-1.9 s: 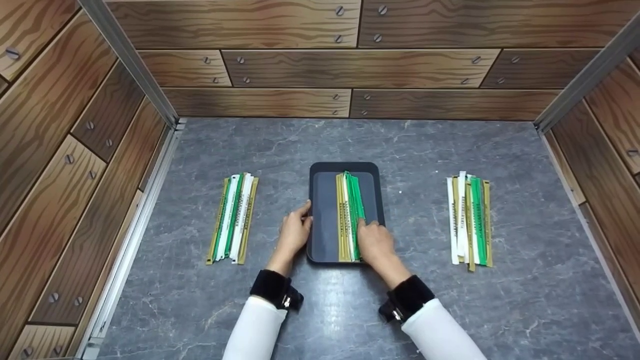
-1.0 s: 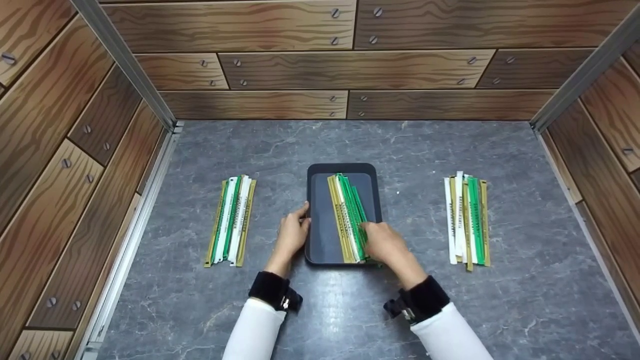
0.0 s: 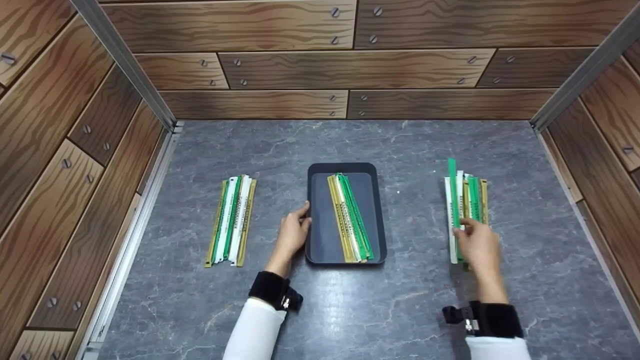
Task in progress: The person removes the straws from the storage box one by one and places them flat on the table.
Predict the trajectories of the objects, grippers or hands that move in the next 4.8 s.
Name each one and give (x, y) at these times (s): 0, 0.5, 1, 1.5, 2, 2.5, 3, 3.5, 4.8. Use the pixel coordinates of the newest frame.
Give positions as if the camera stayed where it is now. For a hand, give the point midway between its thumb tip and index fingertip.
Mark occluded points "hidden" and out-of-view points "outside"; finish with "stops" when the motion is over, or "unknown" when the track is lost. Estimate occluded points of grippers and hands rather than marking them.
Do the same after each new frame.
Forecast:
green wrapped straw: (455, 208) (475, 215) (477, 218) stops
green wrapped straw: (354, 216) (354, 216) (354, 216) (354, 216) (354, 216) (352, 214) (353, 210) (380, 200) (469, 215)
right hand: (462, 227) (479, 231) (481, 223) (406, 219) (359, 227) (358, 230) (359, 227) (384, 216) (474, 226)

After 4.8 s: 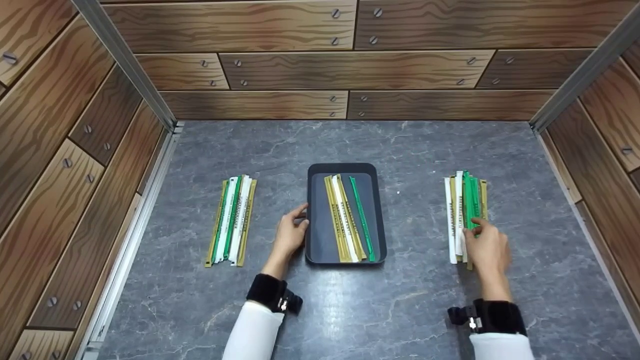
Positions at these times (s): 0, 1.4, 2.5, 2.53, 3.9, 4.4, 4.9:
green wrapped straw: (363, 219) (363, 218) (367, 217) (366, 217) (462, 202) (474, 210) (472, 216)
right hand: (473, 227) (374, 229) (377, 237) (377, 237) (467, 218) (482, 224) (476, 222)

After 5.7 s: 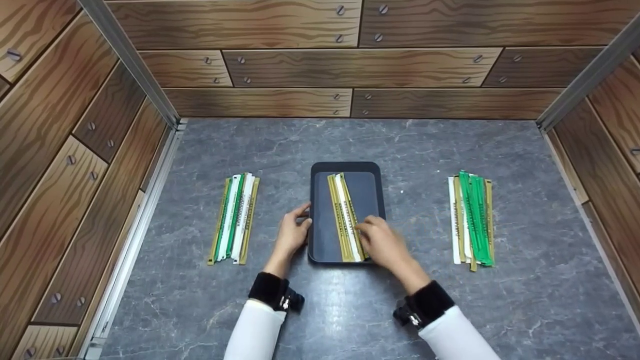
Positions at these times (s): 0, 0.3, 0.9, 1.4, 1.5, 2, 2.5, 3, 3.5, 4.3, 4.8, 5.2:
gold wrapped straw: (353, 215) (353, 215) (352, 215) (352, 215) (353, 215) (349, 210) (387, 205) (463, 199) (477, 210) (472, 214) stops
right hand: (365, 235) (359, 240) (364, 235) (364, 236) (363, 235) (365, 231) (395, 222) (466, 213) (481, 221) (387, 225) (371, 230) (373, 235)

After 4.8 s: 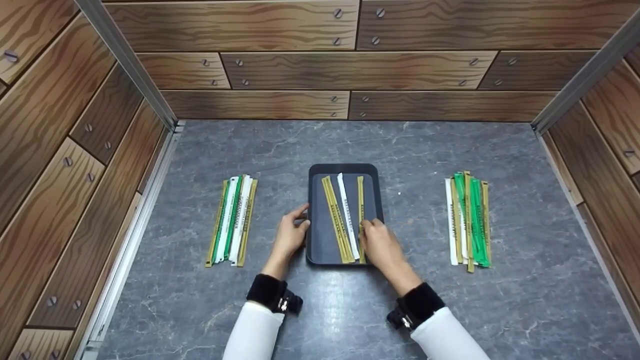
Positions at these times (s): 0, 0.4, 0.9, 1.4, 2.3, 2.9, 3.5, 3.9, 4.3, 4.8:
gold wrapped straw: (362, 219) (363, 219) (356, 220) (358, 215) (456, 218) (484, 217) (492, 221) stops
right hand: (369, 232) (371, 236) (369, 234) (370, 231) (463, 233) (491, 230) (422, 222) (367, 231) (361, 236) (374, 239)

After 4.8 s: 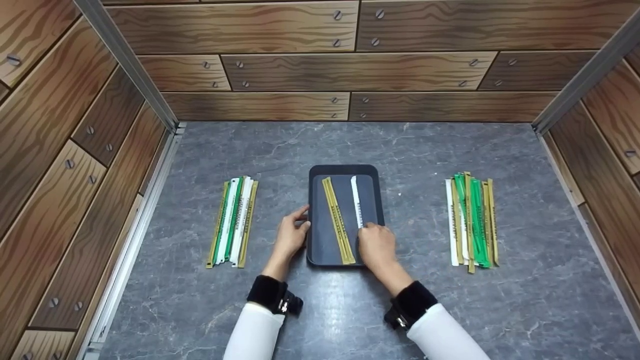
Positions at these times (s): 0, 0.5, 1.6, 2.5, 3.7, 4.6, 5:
white wrapped straw: (359, 218) (354, 221) (388, 204) (489, 216) stops
left hand: (319, 217) (319, 217) (319, 217) (319, 217) (319, 217) (319, 230) (321, 232)
right hand: (374, 240) (370, 237) (400, 224) (498, 231) (365, 237) stops

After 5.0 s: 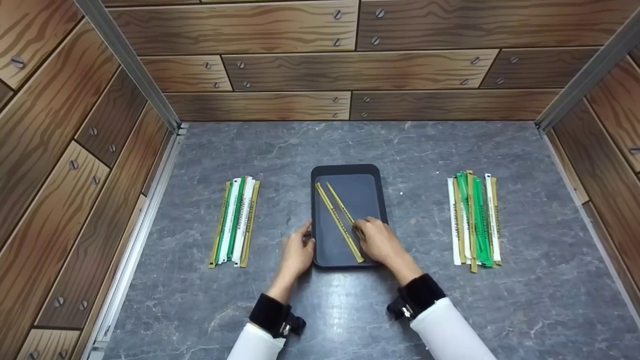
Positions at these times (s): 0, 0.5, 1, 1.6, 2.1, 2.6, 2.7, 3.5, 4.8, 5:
gold wrapped straw: (350, 218) (376, 203) (456, 203) (491, 215) stops
gold wrapped straw: (339, 222) (339, 222) (339, 222) (339, 222) (339, 222) (339, 222) (341, 221) (355, 219) (362, 209) (373, 202)
right hand: (364, 235) (387, 220) (461, 216) (496, 228) (450, 216) (362, 235) (358, 237) (368, 232) (372, 221) (383, 216)

